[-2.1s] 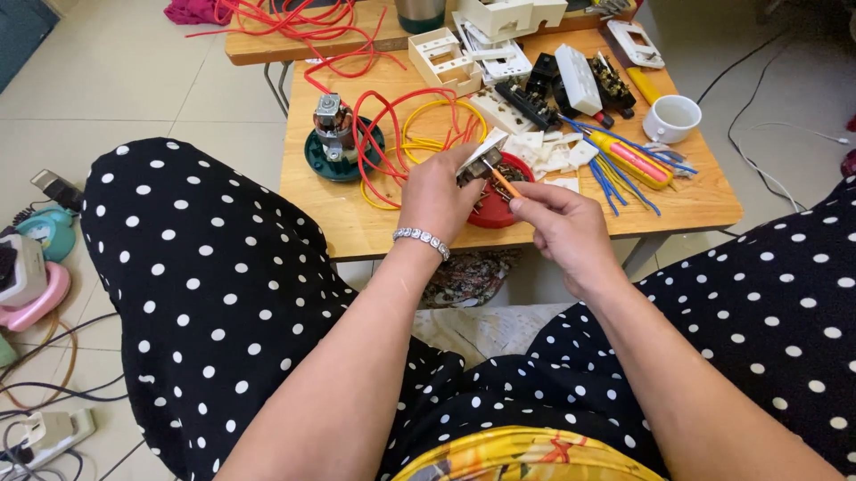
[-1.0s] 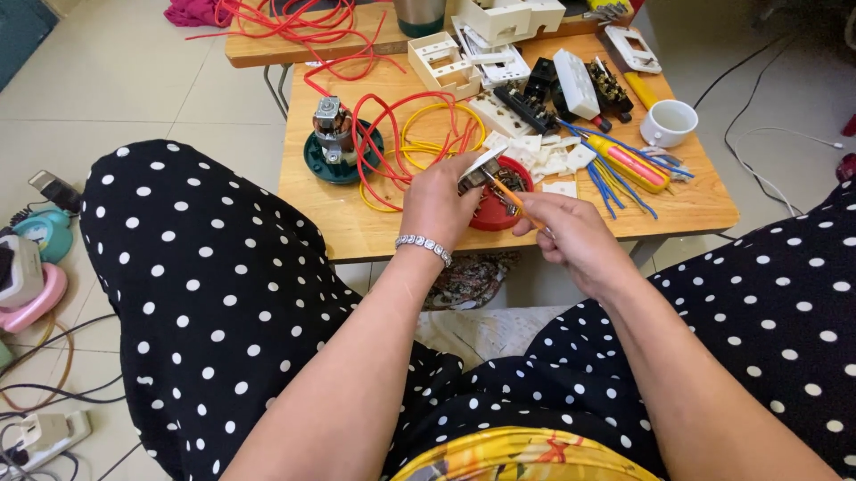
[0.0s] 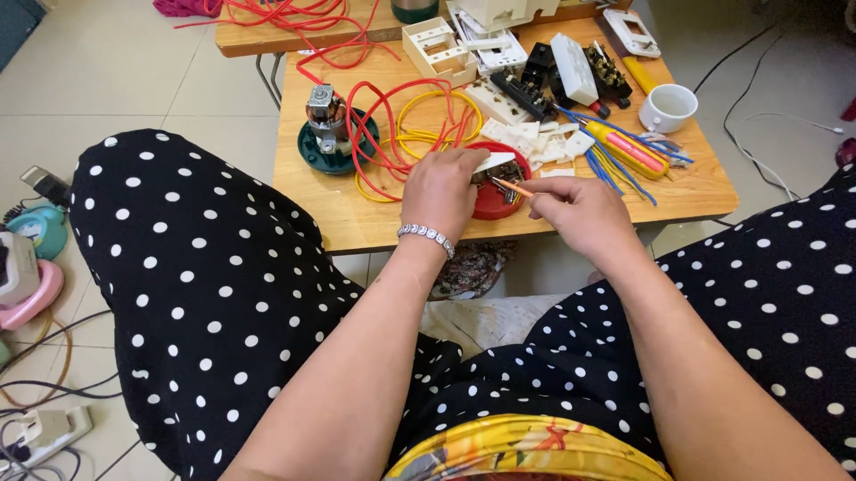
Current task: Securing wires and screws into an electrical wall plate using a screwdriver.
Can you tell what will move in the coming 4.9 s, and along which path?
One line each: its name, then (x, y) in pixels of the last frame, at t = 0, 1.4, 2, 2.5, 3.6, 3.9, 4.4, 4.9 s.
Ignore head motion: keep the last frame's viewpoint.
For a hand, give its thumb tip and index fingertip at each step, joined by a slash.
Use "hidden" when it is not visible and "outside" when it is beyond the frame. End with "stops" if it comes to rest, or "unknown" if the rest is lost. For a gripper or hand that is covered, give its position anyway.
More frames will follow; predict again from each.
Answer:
white electrical wall plate: (488, 163) (459, 153) (459, 142) (463, 130) (480, 132) (479, 131) (486, 136) (488, 134)
small orange screwdriver: (516, 190) (526, 174) (522, 169) (512, 169) (495, 182) (495, 180) (499, 178) (508, 182)
translucent brown socket cover: (490, 175) (451, 138) (451, 145) (459, 150) (467, 158) (467, 156) (474, 159) (477, 159)
left hand: (467, 186)/(485, 155) (466, 146)/(445, 135) (467, 147)/(437, 140) (472, 164)/(448, 136) (473, 173)/(469, 133) (472, 171)/(466, 133) (477, 174)/(473, 134) (479, 174)/(475, 137)
right hand: (536, 207)/(528, 193) (532, 194)/(532, 176) (532, 196)/(530, 177) (527, 192)/(522, 178) (515, 192)/(501, 184) (509, 189)/(497, 180) (515, 193)/(506, 184) (514, 201)/(515, 179)

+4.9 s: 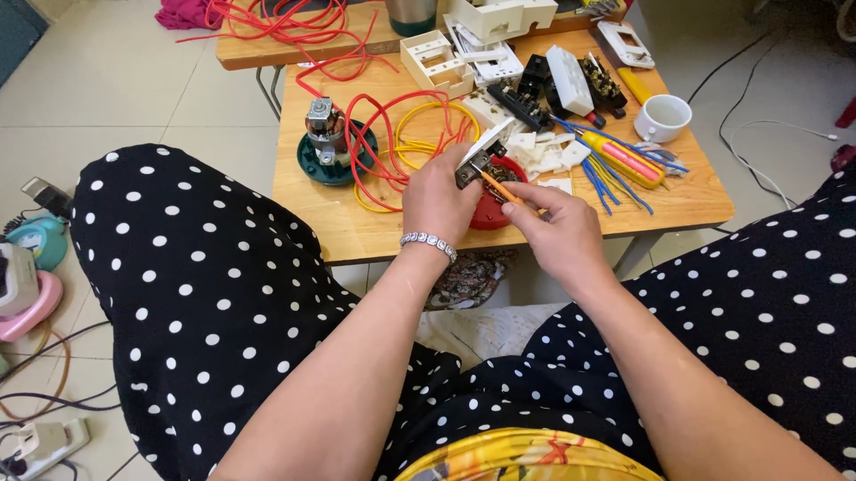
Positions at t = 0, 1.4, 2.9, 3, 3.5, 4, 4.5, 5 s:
left hand: (475, 184)/(470, 147) (477, 185)/(471, 147) (477, 187)/(468, 147) (477, 189)/(468, 148) (472, 193)/(472, 146) (468, 196)/(476, 148) (464, 196)/(478, 149) (459, 193)/(480, 154)
right hand: (509, 210)/(511, 188) (511, 211)/(511, 186) (523, 203)/(510, 193) (519, 209)/(515, 193) (524, 208)/(519, 191) (530, 210)/(520, 185) (538, 210)/(527, 188) (536, 214)/(527, 193)

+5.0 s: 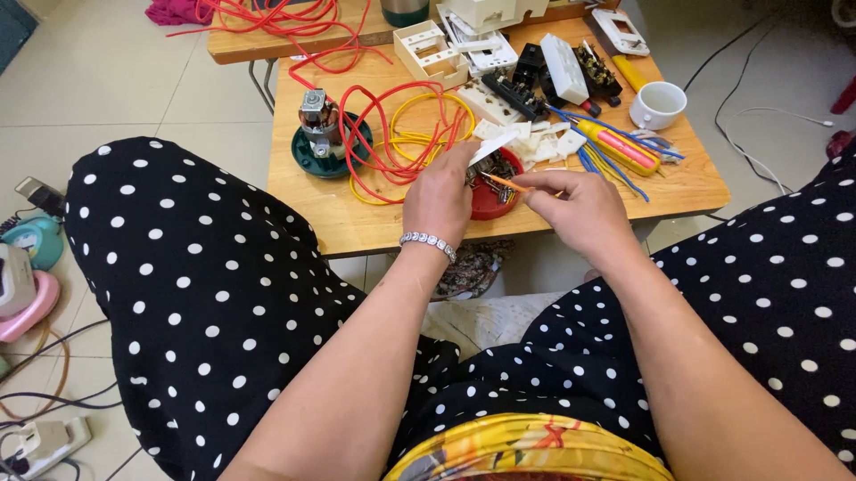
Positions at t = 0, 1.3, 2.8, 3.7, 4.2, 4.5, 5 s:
white electrical wall plate: (490, 147) (449, 125) (473, 132) (479, 136) stops
small orange screwdriver: (510, 184) (499, 164) (503, 178) (512, 182) (503, 177) (507, 180) (513, 176)
translucent brown socket cover: (477, 168) (456, 151) (463, 163) stops
left hand: (455, 186)/(475, 146) (470, 164)/(444, 132) (474, 173)/(468, 149) (469, 172)/(469, 139) (467, 174)/(470, 138) (469, 177)/(468, 142) (468, 178)/(465, 145)
right hand: (531, 204)/(522, 184) (521, 185)/(508, 169) (508, 196)/(506, 175) (512, 202)/(511, 172) (521, 191)/(511, 180) (514, 202)/(512, 175) (525, 195)/(518, 170)

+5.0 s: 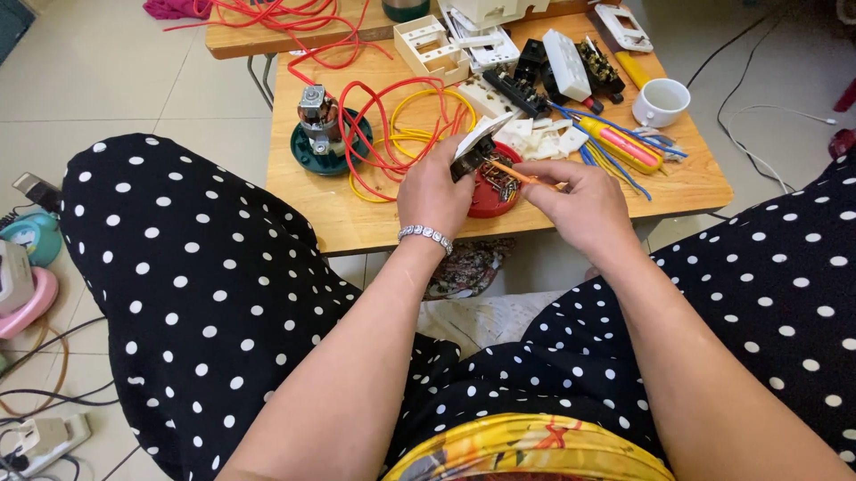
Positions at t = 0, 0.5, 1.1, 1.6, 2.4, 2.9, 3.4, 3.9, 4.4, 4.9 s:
white electrical wall plate: (480, 136) (471, 131) (453, 144) (474, 159) (464, 165) (468, 165) (465, 166) (458, 161) (453, 159) (450, 157)
small orange screwdriver: (516, 175) (517, 182) (530, 163) (529, 160) (507, 160) (521, 144) (519, 148) (577, 182) (594, 174) (608, 168)
translucent brown socket cover: (468, 160) (459, 156) (464, 152) (484, 165) (478, 166) (484, 155) (486, 153) (570, 141) (597, 177) (575, 180)
left hand: (470, 176)/(468, 143) (460, 168)/(461, 134) (474, 138)/(461, 142) (434, 119)/(473, 146) (438, 128)/(466, 152) (447, 125)/(467, 151) (449, 127)/(468, 153) (477, 152)/(459, 156) stops
right hand: (528, 194)/(521, 169) (534, 203)/(528, 181) (537, 184)/(535, 168) (494, 183)/(522, 150) (476, 184)/(504, 161) (494, 160)/(504, 162) (475, 174)/(504, 143) (605, 127)/(572, 152) (632, 163)/(612, 183) (590, 187)/(603, 189)

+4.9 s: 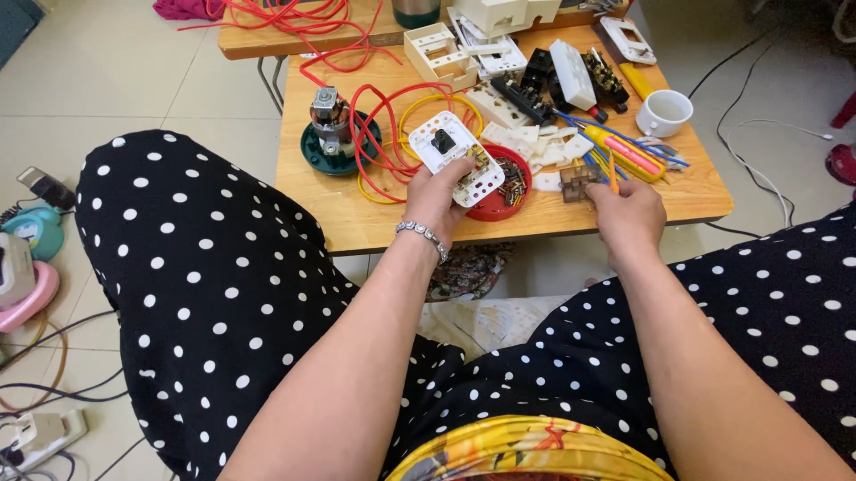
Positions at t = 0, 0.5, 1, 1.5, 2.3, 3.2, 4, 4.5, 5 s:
white electrical wall plate: (456, 158) (458, 158) (459, 159) (459, 158) (460, 157) (477, 161) stops
small orange screwdriver: (613, 172) (605, 178) (608, 155) (612, 161) (604, 154) (528, 154) (561, 143) (645, 153) (616, 147)
translucent brown socket cover: (579, 183) (567, 205) (577, 178) (573, 181) (572, 165) stops
brass socket contact: hidden hidden hidden hidden hidden (485, 165) (514, 164) (599, 158) (583, 167)
left hand: (478, 156)/(458, 157) (478, 156)/(459, 159) (483, 157)/(462, 157) (481, 153)/(459, 155) (481, 156)/(460, 156) (501, 166)/(478, 160) (486, 156)/(468, 157) (488, 159)/(468, 158) (493, 160)/(469, 160)
right hand: (594, 191)/(607, 193) (586, 208)/(602, 204) (602, 180)/(612, 176) (600, 179)/(610, 177) (571, 170)/(605, 154) (504, 183)/(512, 165) (523, 162)/(538, 150) (619, 153)/(623, 163) (590, 165)/(594, 167)

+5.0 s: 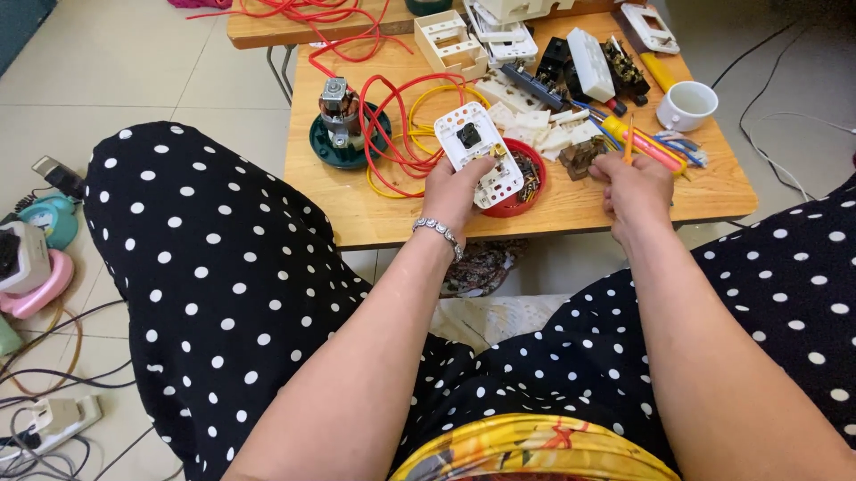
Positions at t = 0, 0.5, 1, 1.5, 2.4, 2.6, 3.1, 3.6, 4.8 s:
white electrical wall plate: (479, 155) (480, 155) (496, 157) (498, 163) (481, 159) (483, 159) (483, 158) (485, 159) (476, 157)
small orange screwdriver: (629, 143) (639, 141) (540, 148) (541, 153) (659, 130) (676, 124) (603, 141) (601, 145) (521, 162)
brass socket contact: (498, 152) (500, 151) (517, 158) (521, 163) (626, 130) (633, 132) (576, 156) (574, 156) hidden
left hand: (501, 156)/(477, 155) (504, 155)/(478, 155) (520, 169)/(501, 164) (525, 156)/(505, 164) (493, 136)/(484, 157) (479, 142)/(487, 159) (493, 135)/(486, 156) (495, 136)/(486, 156) (463, 109)/(464, 146)
right hand: (601, 161)/(606, 163) (619, 156)/(619, 153) (527, 174)/(525, 146) (524, 178)/(526, 156) (640, 136)/(639, 145) (656, 139)/(647, 141) (589, 154)/(590, 156) (589, 158)/(593, 159) (509, 181)/(509, 177)

